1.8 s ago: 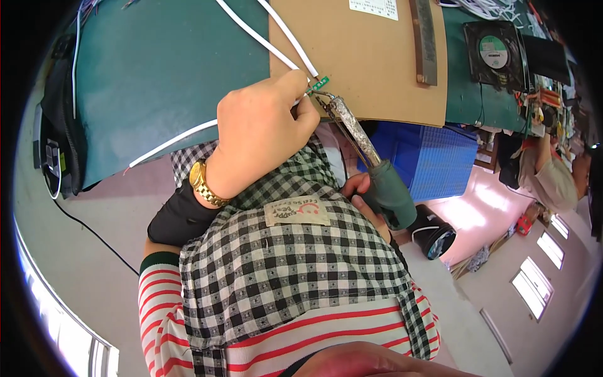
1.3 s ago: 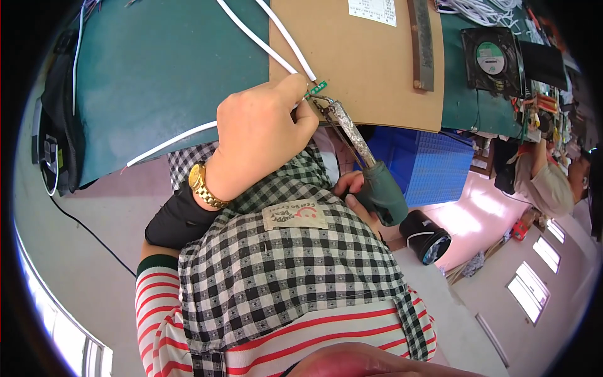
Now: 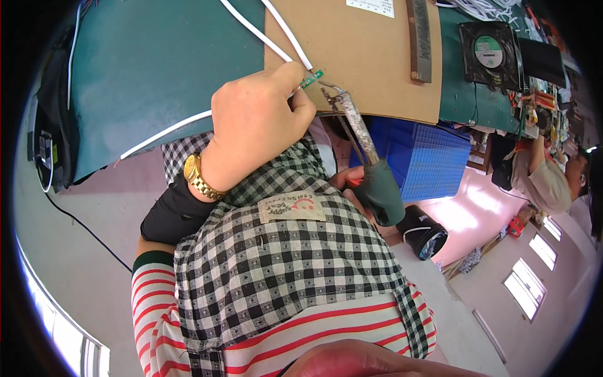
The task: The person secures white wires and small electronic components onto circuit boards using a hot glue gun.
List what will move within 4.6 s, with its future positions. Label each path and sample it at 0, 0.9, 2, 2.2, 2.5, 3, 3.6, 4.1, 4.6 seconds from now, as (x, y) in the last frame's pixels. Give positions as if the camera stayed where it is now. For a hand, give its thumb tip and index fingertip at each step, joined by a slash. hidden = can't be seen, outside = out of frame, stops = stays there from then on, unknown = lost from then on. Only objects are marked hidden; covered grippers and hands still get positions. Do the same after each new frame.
green soldering gun: (379, 187) (404, 179) (414, 167) (412, 167) (407, 168) (407, 161) (406, 152) (375, 122) (324, 98)
long white cable with circuit board: (254, 30) (252, 31) (138, 25) (157, 20) (179, 18) (200, 13) (117, 79) (140, 40) (166, 29)
long white cable with circuit board: (287, 31) (286, 30) (165, 12) (181, 10) (217, 12) (247, 10) outside stops
short white cable: (188, 121) (187, 122) (110, 176) (98, 188) (131, 129) (164, 96) hidden hidden (143, 220)
left hand: (294, 90)/(291, 90) (293, 92)/(290, 94) (132, 92)/(122, 82) (172, 82)/(171, 76) (243, 83)/(248, 74) (269, 85)/(286, 75) (81, 150)/(83, 146) (110, 151)/(116, 143) (137, 138)/(131, 142)
right hand: (346, 190)/(351, 181) (364, 183)/(376, 157) (376, 175)/(388, 147) (374, 177)/(385, 148) (368, 180)/(379, 151) unknown

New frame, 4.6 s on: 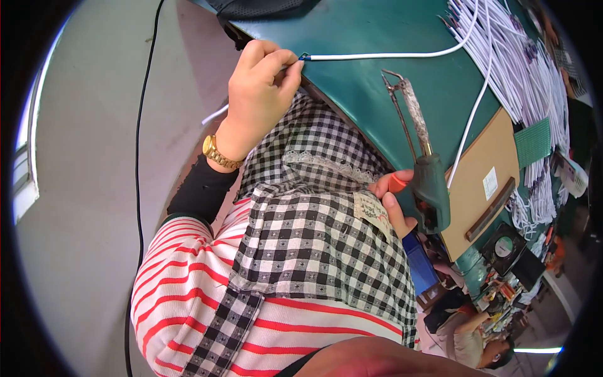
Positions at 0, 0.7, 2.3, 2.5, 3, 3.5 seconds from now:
green soldering gun: (430, 187) (393, 161) (390, 158) (390, 158) (412, 161) (420, 166)
short white cable: (217, 113) (294, 69) (293, 63) stops
right hand: (385, 192)/(404, 168) (353, 165)/(354, 160) (355, 159)/(361, 145) (355, 160)/(361, 144) (358, 172)/(359, 157) (374, 175)/(383, 146)

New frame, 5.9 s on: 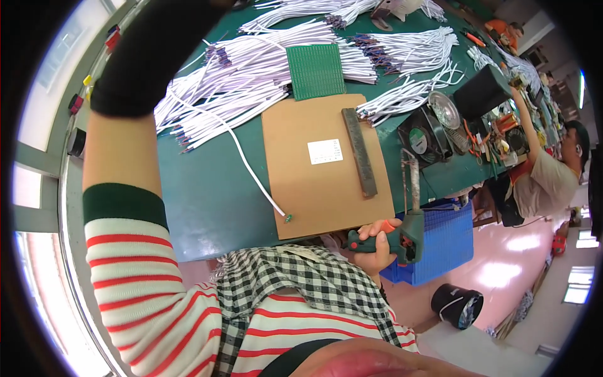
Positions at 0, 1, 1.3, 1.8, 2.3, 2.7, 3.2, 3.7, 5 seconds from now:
green soldering gun: (411, 234) (383, 212) (381, 209) (370, 206) (370, 204) (369, 204) (382, 208) (386, 209) (349, 186)
long white cable with circuit board: (237, 146) (237, 146) (237, 146) (237, 146) (267, 200) (260, 174) (253, 172) (304, 107) hidden
short white cable: hidden hidden hidden hidden (224, 155) (223, 178) (223, 182) (210, 154) (256, 227)
left hand: outside (283, 99)/(282, 94) (279, 94)/(277, 88) (280, 103)/(277, 101) (274, 163)/(282, 164) (275, 209)/(282, 198) (269, 206)/(271, 199) (289, 103)/(279, 100) (309, 211)/(307, 207)
right hand: (382, 235)/(393, 218) (357, 223)/(363, 205) (357, 219)/(361, 204) (345, 219)/(350, 202) (345, 219)/(350, 202) (342, 217)/(346, 200) (358, 217)/(362, 201) (361, 216)/(367, 200) (316, 206)/(324, 186)

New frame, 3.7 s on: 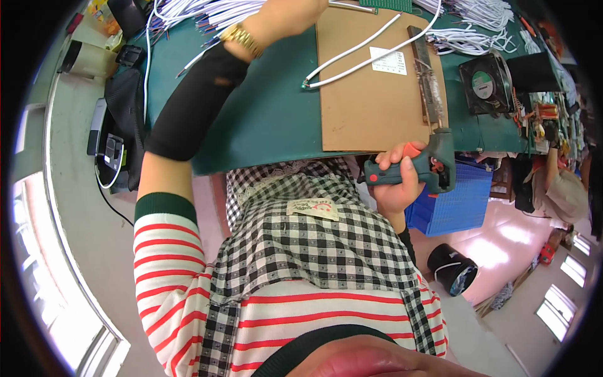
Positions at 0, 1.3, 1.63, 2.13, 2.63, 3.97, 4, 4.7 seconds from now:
green soldering gun: (439, 158) (405, 116) (406, 123) (411, 127) (409, 153) (408, 116) (408, 104) (375, 39)
long white cable with circuit board: (391, 51) (391, 51) (391, 51) (391, 51) (391, 51) (391, 51) (391, 51) (415, 37)
short white cable: (355, 48) (355, 48) (355, 48) (355, 48) (355, 48) (355, 48) (355, 48) (330, 68)
short white cable: (200, 57) (259, 158) (261, 150) (208, 173) (207, 176) (303, 85) (304, 85) (205, 177)
left hand: outside (342, 142)/(340, 135) (341, 143)/(338, 138) (295, 108)/(287, 110) (298, 104)/(290, 106) (301, 88)/(294, 91) (300, 88)/(293, 91) (315, 87)/(307, 92)
right hand: (407, 160)/(416, 141) (353, 135)/(367, 108) (353, 139)/(371, 112) (367, 146)/(379, 119) (366, 172)/(375, 144) (378, 148)/(376, 117) (380, 136)/(374, 106) (361, 56)/(345, 42)

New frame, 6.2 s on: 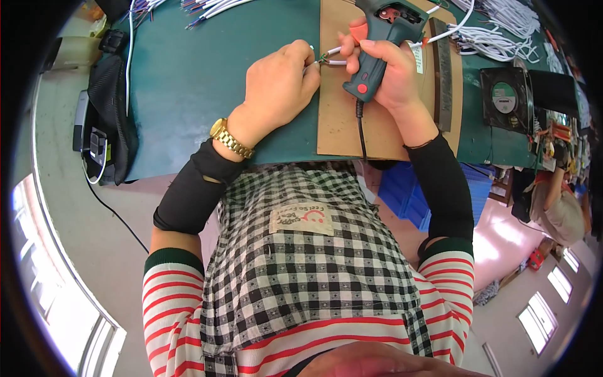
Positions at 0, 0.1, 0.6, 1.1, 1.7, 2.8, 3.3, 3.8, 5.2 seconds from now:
green soldering gun: (388, 21) (390, 21) (389, 20) (394, 19) (433, 39) (396, 157) (396, 158) (396, 154) (407, 172)
long white cable with circuit board: (438, 37) (438, 38) (440, 37) (443, 36) (352, 60) (407, 43) (404, 44) (403, 44) (408, 41)
short white cable: (334, 51) (335, 51) (333, 50) (335, 48) (370, 37) (376, 30) stops
short white cable: (312, 65) (313, 65) hidden hidden (189, 167) (196, 157) (197, 158) (198, 157) (189, 163)
left hand: (314, 66)/(306, 61) (316, 65)/(309, 60) (315, 63)/(308, 60) (314, 63)/(305, 61) (316, 63)/(311, 61) (313, 65)/(304, 65) (314, 67)/(303, 67) (315, 67)/(303, 67) (300, 67)/(291, 69)
right hand: (370, 41)/(353, 26) (369, 41)/(353, 25) (369, 40)/(354, 24) (371, 39)/(355, 25) (401, 58)/(392, 25) (360, 176)/(361, 163) (360, 177)/(360, 167) (361, 168)/(360, 161) (363, 180)/(377, 151)

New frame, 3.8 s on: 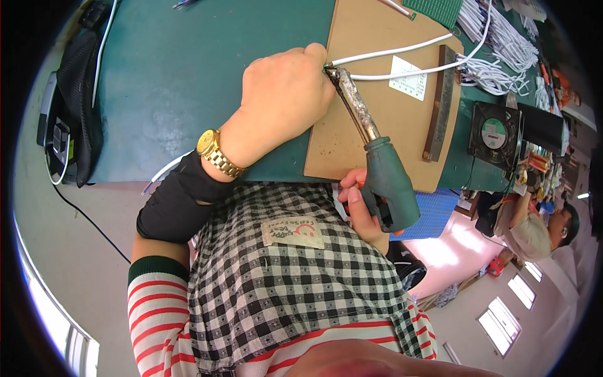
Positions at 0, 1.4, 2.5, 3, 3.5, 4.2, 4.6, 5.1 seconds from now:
green soldering gun: (387, 177) (396, 195) (451, 219) (426, 186) (403, 209) (360, 221) (355, 218) (356, 217)
long white cable with circuit board: (420, 73) (425, 70) (422, 84) (400, 93) (400, 93) (395, 92) (395, 91) (398, 88)
short white cable: (394, 51) (391, 49) (401, 68) (380, 74) (372, 79) (367, 77) stops
short white cable: (175, 162) (165, 168) (231, 62) (222, 119) (221, 115) (216, 114) (215, 113) (211, 116)
left hand: (319, 75)/(306, 73) (302, 73)/(293, 74) (305, 123)/(329, 113) (312, 112)/(320, 107) (316, 117)/(313, 111) (307, 117)/(304, 109) (308, 118)/(304, 111) (305, 118)/(300, 114)
right hand: (350, 187)/(350, 181) (351, 199)/(369, 172) (415, 210)/(435, 188) (378, 190)/(395, 157) (364, 213)/(372, 189) (328, 214)/(327, 207) (323, 210)/(324, 200) (325, 214)/(326, 204)

